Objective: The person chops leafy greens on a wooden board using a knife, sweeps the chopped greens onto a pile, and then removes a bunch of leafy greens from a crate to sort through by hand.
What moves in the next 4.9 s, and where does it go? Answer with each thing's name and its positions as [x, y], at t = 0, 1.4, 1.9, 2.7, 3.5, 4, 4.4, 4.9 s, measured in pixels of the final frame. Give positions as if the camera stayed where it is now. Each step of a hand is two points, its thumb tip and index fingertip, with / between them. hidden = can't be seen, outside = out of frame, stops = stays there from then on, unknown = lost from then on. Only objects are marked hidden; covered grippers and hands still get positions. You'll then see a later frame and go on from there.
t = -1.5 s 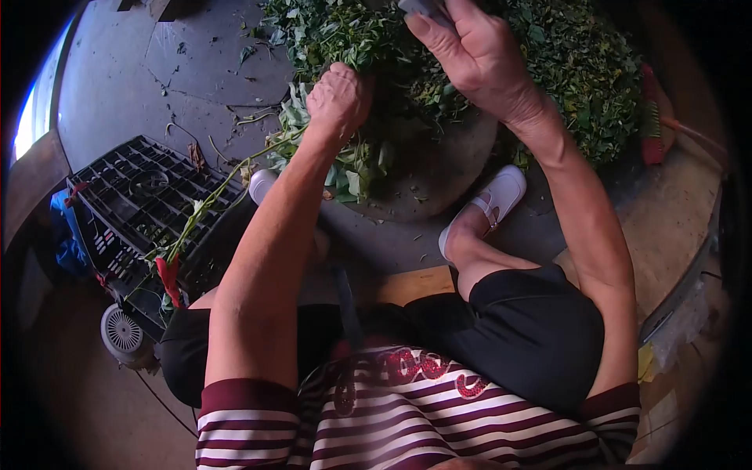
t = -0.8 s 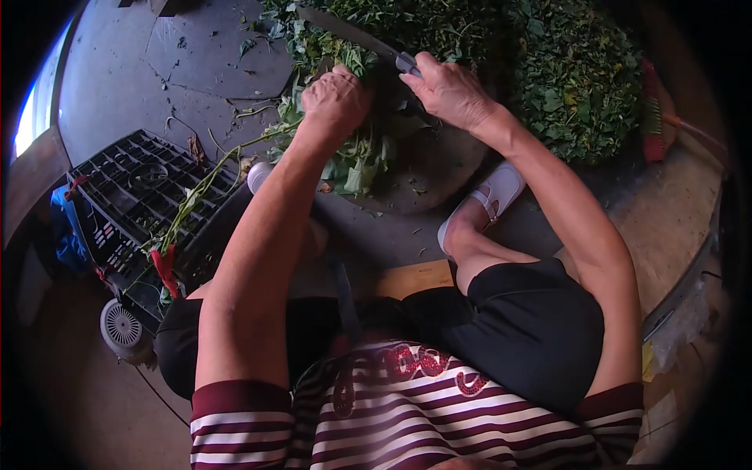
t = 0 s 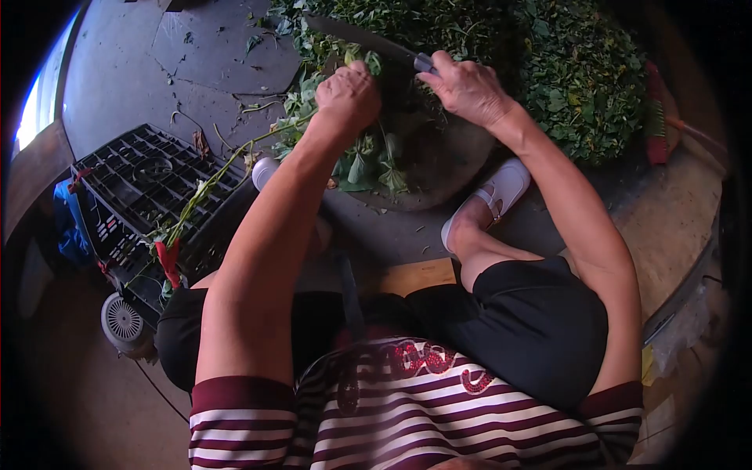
large cleaver knife: [370, 41] [428, 11] [388, 36] [377, 49] [390, 34] [405, 19] [384, 31] [454, 12]
bunch of leafy green stems: [353, 127] [349, 129] [353, 132] [354, 132] [357, 132] [370, 106] stops
left hand: [367, 83]/[355, 79] [381, 84]/[347, 82] [373, 86]/[357, 87] [371, 88]/[358, 85] [370, 90]/[353, 88] [383, 64]/[371, 61] [403, 80]/[356, 78] [373, 74]/[364, 68]
right hand: [425, 75]/[442, 70] [425, 35]/[435, 22] [437, 65]/[454, 60] [425, 88]/[443, 86] [437, 68]/[458, 67] [427, 57]/[447, 56] [427, 74]/[445, 69] [442, 25]/[451, 18]

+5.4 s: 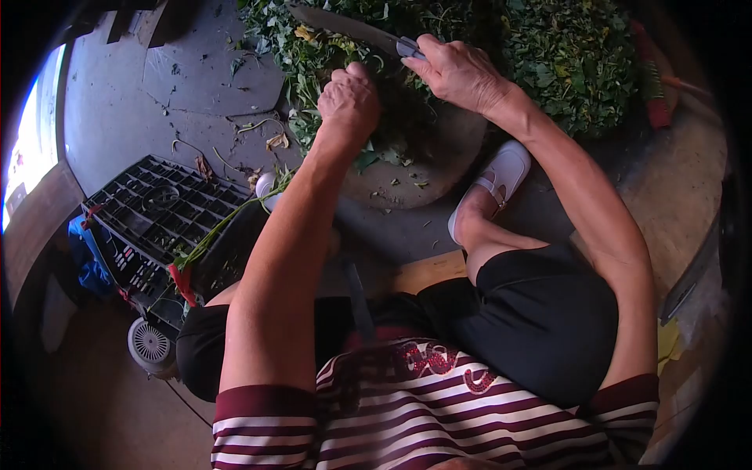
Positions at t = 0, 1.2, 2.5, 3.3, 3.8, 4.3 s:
large cleaver knife: [356, 31] [386, 16] [353, 8] [360, 61] outside [364, 60]
bunch of leafy green stems: [358, 117] [364, 127] [360, 121] [365, 132] [356, 102] [350, 113]
left hand: [361, 84]/[351, 79] [357, 97]/[346, 100] [356, 98]/[345, 100] [385, 115]/[351, 106] [357, 71]/[354, 79] [366, 90]/[328, 90]
right hand: [411, 59]/[430, 54] [390, 41]/[407, 34] [413, 58]/[434, 53] [409, 94]/[428, 87] [430, 24]/[445, 21] [406, 85]/[424, 78]

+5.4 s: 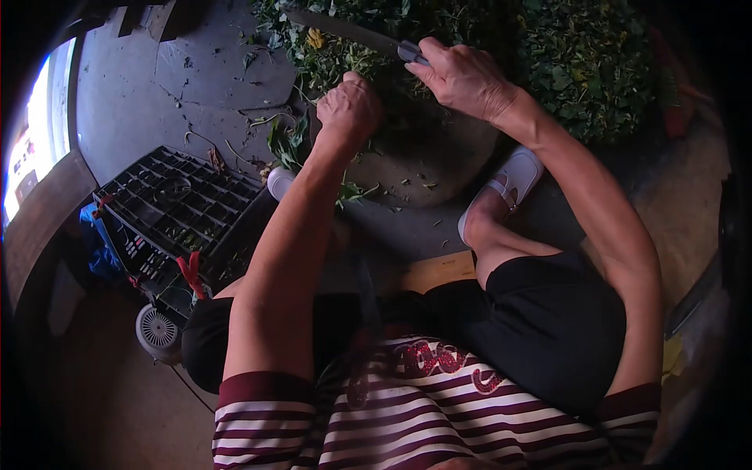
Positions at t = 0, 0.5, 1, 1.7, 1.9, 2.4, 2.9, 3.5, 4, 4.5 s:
large cleaver knife: [356, 34] [372, 62] [355, 26] [371, 32] [388, 27] [368, 61] [518, 66] [458, 13] [375, 64] [362, 29]
bunch of leafy green stems: [358, 108] [360, 110] [360, 108] [368, 107] [369, 108] [363, 104] [377, 104] [363, 77] [356, 84] [362, 92]
left hand: [363, 91]/[353, 92] [367, 91]/[349, 92] [364, 98]/[347, 101] [363, 91]/[353, 94] [366, 94]/[354, 93] [374, 113]/[338, 80] [391, 107]/[338, 77] [356, 87]/[350, 84] [360, 95]/[345, 95] [361, 106]/[355, 110]
right hand: [416, 66]/[432, 59] [413, 85]/[430, 78] [408, 57]/[429, 52] [421, 67]/[439, 59] [397, 58]/[417, 45] [417, 91]/[437, 84] [536, 109]/[543, 118] [501, 77]/[517, 83] [414, 92]/[429, 84] [399, 67]/[421, 72]

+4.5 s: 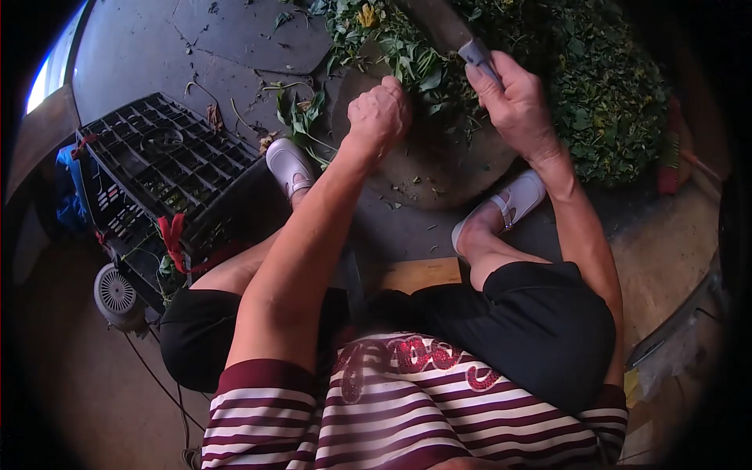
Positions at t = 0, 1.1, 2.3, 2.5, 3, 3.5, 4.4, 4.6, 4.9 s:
large cleaver knife: [444, 23] [413, 58] [437, 51] [437, 54] [497, 61] [490, 59] [434, 52] [462, 20] [427, 72]
bunch of leafy green stems: [402, 82] [404, 93] [421, 74] [416, 83] [413, 90] [414, 90] [404, 99] [408, 91] [407, 100]
left hand: [397, 96]/[388, 98] [399, 98]/[388, 99] [428, 80]/[403, 68] [419, 105]/[392, 87] [407, 102]/[393, 106] [401, 104]/[394, 107] [393, 121]/[380, 123] [405, 105]/[393, 110] [404, 115]/[392, 119]
right hand: [469, 71]/[485, 82] [462, 103]/[476, 100] [468, 96]/[484, 93] [471, 98]/[488, 97] [485, 74]/[498, 64] [480, 77]/[500, 75] [475, 107]/[490, 110] [491, 82]/[505, 73] [464, 109]/[480, 108]

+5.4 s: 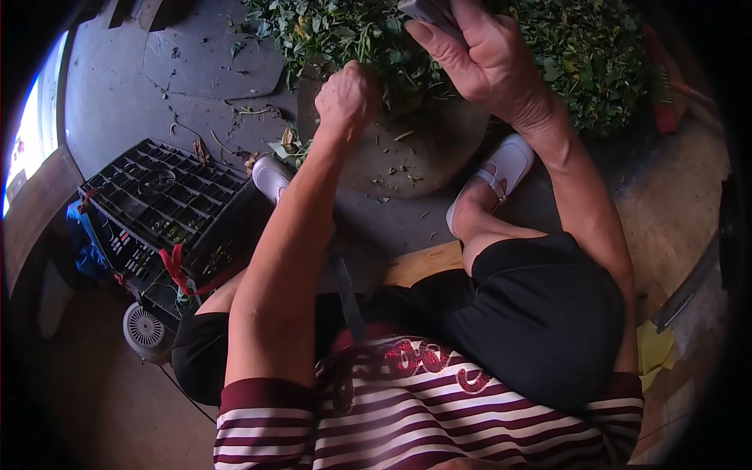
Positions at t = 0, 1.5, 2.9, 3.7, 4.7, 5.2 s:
large cleaver knife: [417, 7] [391, 27] [378, 61] [389, 33] [410, 90] outside
bunch of leafy green stems: [367, 65] [364, 98] [359, 99] [166, 240] [220, 138] [109, 274]
left hand: [364, 77]/[357, 84] [370, 112]/[360, 117] [369, 110]/[359, 114] [181, 260]/[178, 261] [186, 125]/[201, 126] [55, 319]/[58, 300]
right hand: [412, 34]/[430, 27] [389, 51]/[398, 29] [415, 86]/[436, 83] [473, 103]/[494, 93] [461, 130]/[477, 124] [439, 57]/[464, 53]

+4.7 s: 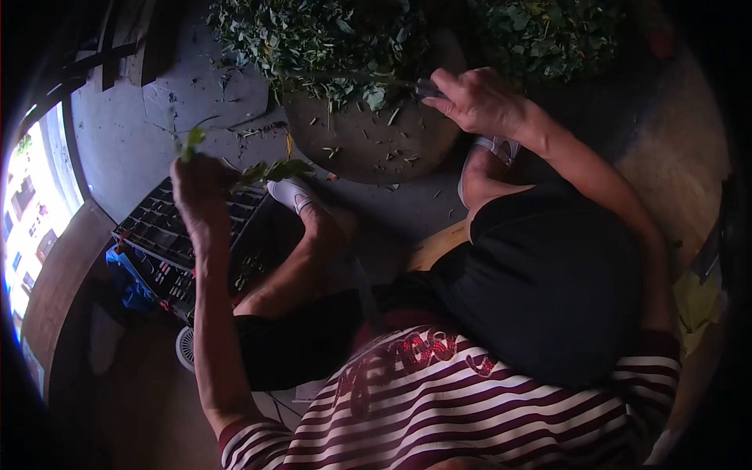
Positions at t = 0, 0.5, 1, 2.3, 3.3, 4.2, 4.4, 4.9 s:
large cleaver knife: [370, 79] [289, 15] outside [335, 35] outside outside outside [367, 13]
bunch of leafy green stems: [217, 164] [139, 287] [128, 270] [164, 238] [164, 246] [166, 227] [167, 233] [159, 245]
heap of chopped greens: [329, 45] [329, 45] [329, 45] outside outside outside outside outside
left hand: [186, 161]/[199, 159] [97, 328]/[99, 313] [111, 284]/[108, 272] [161, 262]/[153, 276] [164, 270]/[156, 278] [156, 261]/[129, 240] [163, 266]/[136, 245] [156, 275]/[121, 250]
right hand: [430, 102]/[446, 92] [376, 41]/[399, 28] [326, 8]/outside outside [452, 4]/[470, 4] outside outside [451, 37]/[458, 27]

